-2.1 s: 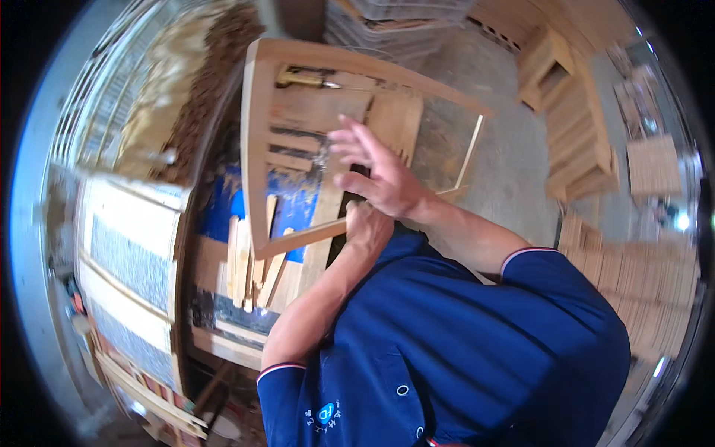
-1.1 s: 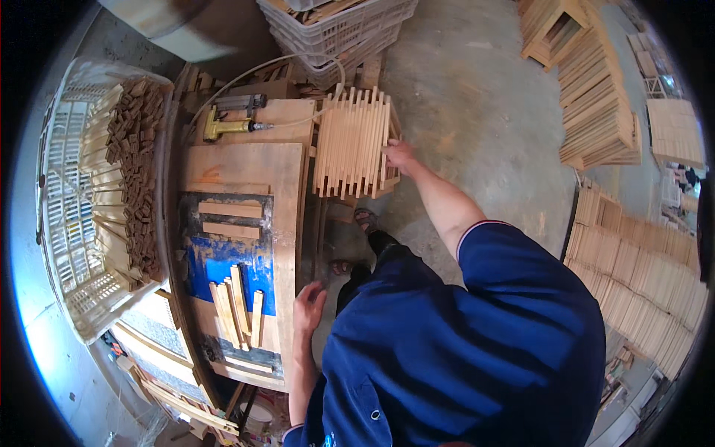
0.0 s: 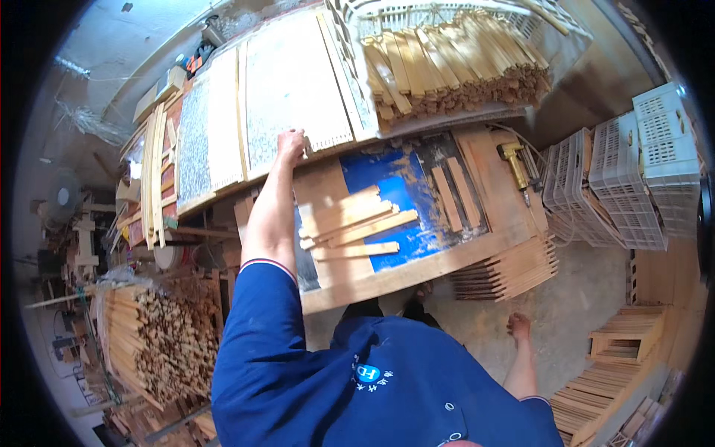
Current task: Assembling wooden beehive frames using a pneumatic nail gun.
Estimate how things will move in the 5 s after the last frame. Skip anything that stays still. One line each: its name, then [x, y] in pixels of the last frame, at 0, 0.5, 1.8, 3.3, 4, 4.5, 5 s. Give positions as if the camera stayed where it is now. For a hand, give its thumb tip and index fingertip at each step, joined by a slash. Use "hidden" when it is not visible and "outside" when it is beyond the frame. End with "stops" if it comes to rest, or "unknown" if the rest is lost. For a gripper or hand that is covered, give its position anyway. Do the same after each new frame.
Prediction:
long wooden top bar: [288, 84] [307, 93] [404, 276] stops
long thin wooden bar: hidden hidden [237, 142] [389, 187] [378, 180] stops
short wooden side bar: hidden hidden hidden [354, 212] [299, 241] [290, 235] [288, 244]
short wooden side bar: hidden hidden hidden hidden [353, 212] [356, 213] [387, 178]
left hand: [302, 137]/[301, 135] [315, 161]/[321, 166] [238, 162]/[237, 162] [355, 234]/[351, 217] [305, 273]/[297, 263] [300, 262]/[293, 255] [366, 273]/[357, 259]
right hand: [510, 314]/[510, 313] [482, 294]/[489, 285] [391, 272]/[391, 259] [393, 191]/[388, 178] [381, 207]/[380, 195] [393, 208]/[393, 198] [415, 205]/[413, 188]

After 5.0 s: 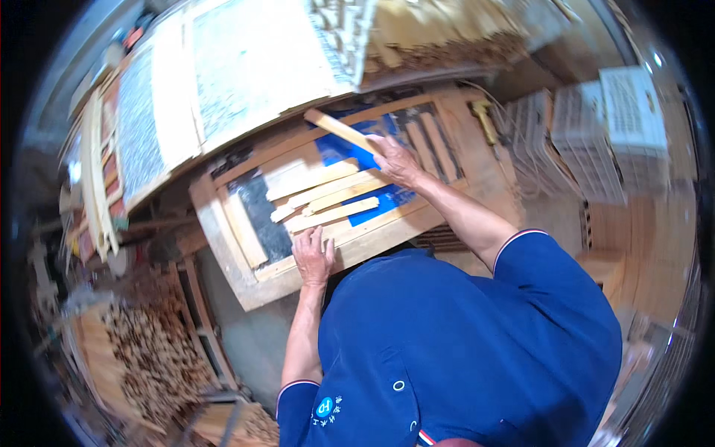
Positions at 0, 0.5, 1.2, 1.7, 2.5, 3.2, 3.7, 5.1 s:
yellow pneumatic nail gun: [487, 120] [487, 120] [488, 121] [491, 109] [446, 107] [450, 126] [470, 198] [229, 173]
short wooden side bar: [346, 132] [433, 141] [437, 148] stops
left hand: [332, 241]/[319, 228] [358, 246]/[347, 223] [352, 245]/[344, 225] [363, 224]/[352, 212] [364, 226]/[352, 215] [363, 226]/[352, 214] [362, 226]/[351, 213] [322, 243]/[317, 244]
right hand: [376, 158]/[371, 139] [440, 164]/[440, 154] [483, 143]/[492, 137] [488, 121]/[495, 113] [440, 115]/[448, 116] [454, 137]/[457, 129] [486, 201]/[474, 191] [242, 179]/[252, 163]

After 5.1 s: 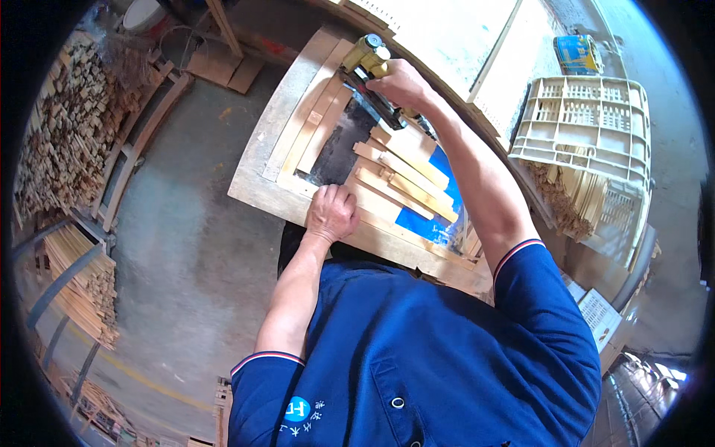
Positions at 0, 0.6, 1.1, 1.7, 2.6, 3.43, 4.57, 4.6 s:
yellow pneumatic nail gun: [372, 73] [361, 87] [311, 195] [316, 193] [506, 240] [515, 237] stops
assembled wooden frame: hidden hidden hidden hidden [410, 185] [398, 178] [439, 322] [439, 321]
left hand: [355, 207]/[350, 203] [356, 211]/[352, 207] [367, 219]/[366, 195] [364, 218]/[362, 199] [332, 202]/[333, 196] [329, 200]/[327, 196] [399, 301]/[407, 297] [396, 305]/[405, 303]
right hand: [367, 88]/[383, 87] [373, 106]/[377, 92] [333, 200]/[326, 188] [339, 203]/[330, 185] [496, 246]/[507, 243] [446, 164]/[456, 152] [479, 317]/[481, 312] [485, 313]/[479, 306]

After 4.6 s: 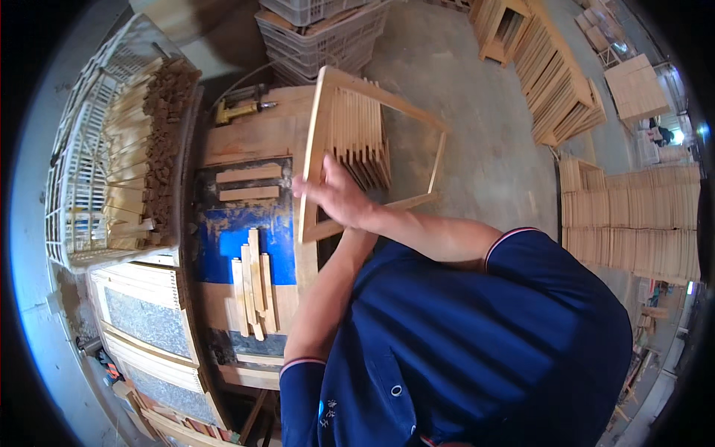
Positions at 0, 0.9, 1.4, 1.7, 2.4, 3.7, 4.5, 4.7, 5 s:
assembled wooden frame: [372, 153] [390, 137] hidden hidden hidden hidden hidden hidden hidden
long wooden top bar: hidden hidden hidden hidden [136, 304] [306, 278] stops
long thin wooden bar: hidden hidden hidden hidden hidden hidden [153, 391] [149, 326] [175, 290]
left hand: [373, 215]/[369, 200] [347, 312]/[343, 315] [333, 319]/[335, 323] [212, 337]/[213, 341] [162, 314]/[172, 314] [255, 377]/[253, 373] [193, 391]/[199, 396] [228, 374]/[222, 379] [255, 353]/[248, 359]
right hand: [295, 188]/[304, 169] [383, 138]/[386, 140] [383, 137]/[383, 138] [400, 135]/[400, 135] [400, 186]/[397, 176] [299, 261]/[298, 254] [250, 292]/[237, 289] [198, 355]/[186, 364] [218, 318]/[201, 326]

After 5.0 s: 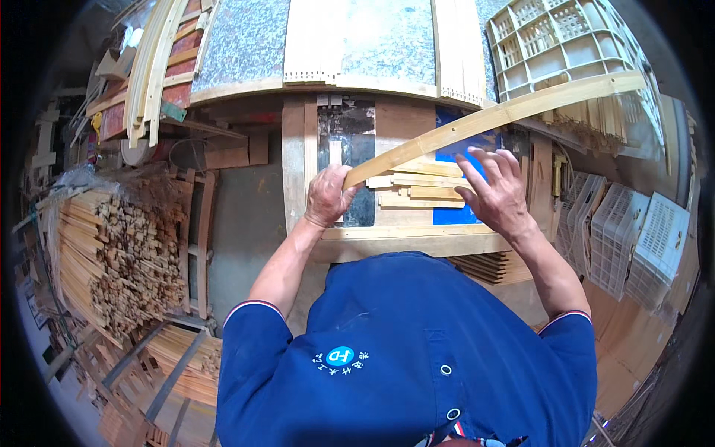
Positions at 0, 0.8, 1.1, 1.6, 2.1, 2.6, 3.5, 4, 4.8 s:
yellow pneumatic nail gun: [560, 175] [560, 175] [560, 175] [560, 175] [560, 175] [560, 175] [560, 175] [555, 163] [546, 159]
long thin wooden bar: [486, 118] [430, 126] stops
short wooden side bar: hidden [420, 166] [422, 166] [330, 184] [316, 171] [322, 181] stops
short wooden side bar: hidden hidden hidden [411, 164] [409, 164] [465, 168] [518, 179] [515, 188] [515, 188]
left hand: [359, 183]/[350, 170] [389, 168]/[393, 158] [385, 169]/[385, 165] [312, 226]/[309, 215] [314, 203]/[310, 191] [392, 229]/[390, 220] [398, 226]/[396, 217] [415, 221]/[411, 215] [420, 221]/[414, 215]
right hand: [464, 185]/[461, 160] [443, 132]/[444, 122] [435, 130]/[439, 120] [434, 165]/[431, 157] [432, 162]/[429, 154] [476, 188]/[474, 180] [515, 198]/[520, 186] [543, 170]/[557, 164] [536, 163]/[537, 162]

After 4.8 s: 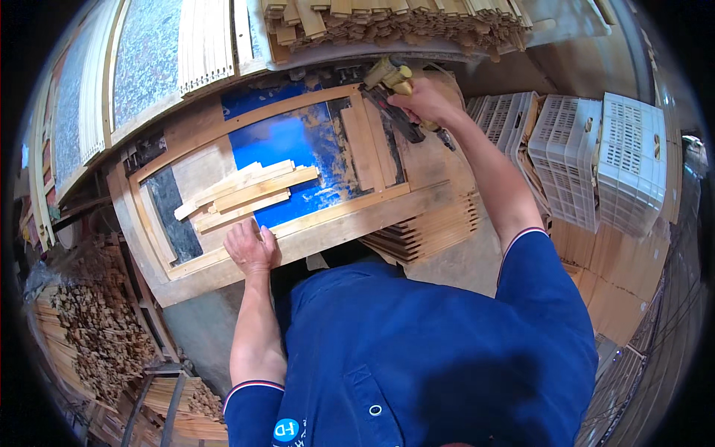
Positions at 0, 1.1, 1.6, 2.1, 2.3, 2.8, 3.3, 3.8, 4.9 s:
yellow pneumatic nail gun: [393, 89] [386, 91] [399, 182] [401, 207] [402, 205] [391, 196] [131, 178] [125, 181] [140, 221]
left hand: [264, 227]/[254, 223] [263, 228]/[252, 225] [261, 225]/[252, 223] [261, 225]/[252, 223] [261, 224]/[253, 222] [272, 220]/[260, 216] [229, 240]/[221, 240] [234, 240]/[227, 240] [235, 238]/[229, 239]
right hand: [389, 101]/[393, 99] [387, 103]/[389, 96] [421, 189]/[409, 171] [424, 208]/[409, 192] [426, 206]/[412, 192] [418, 198]/[409, 183] [152, 176]/[161, 163] [147, 172]/[155, 163] [169, 205]/[165, 196]

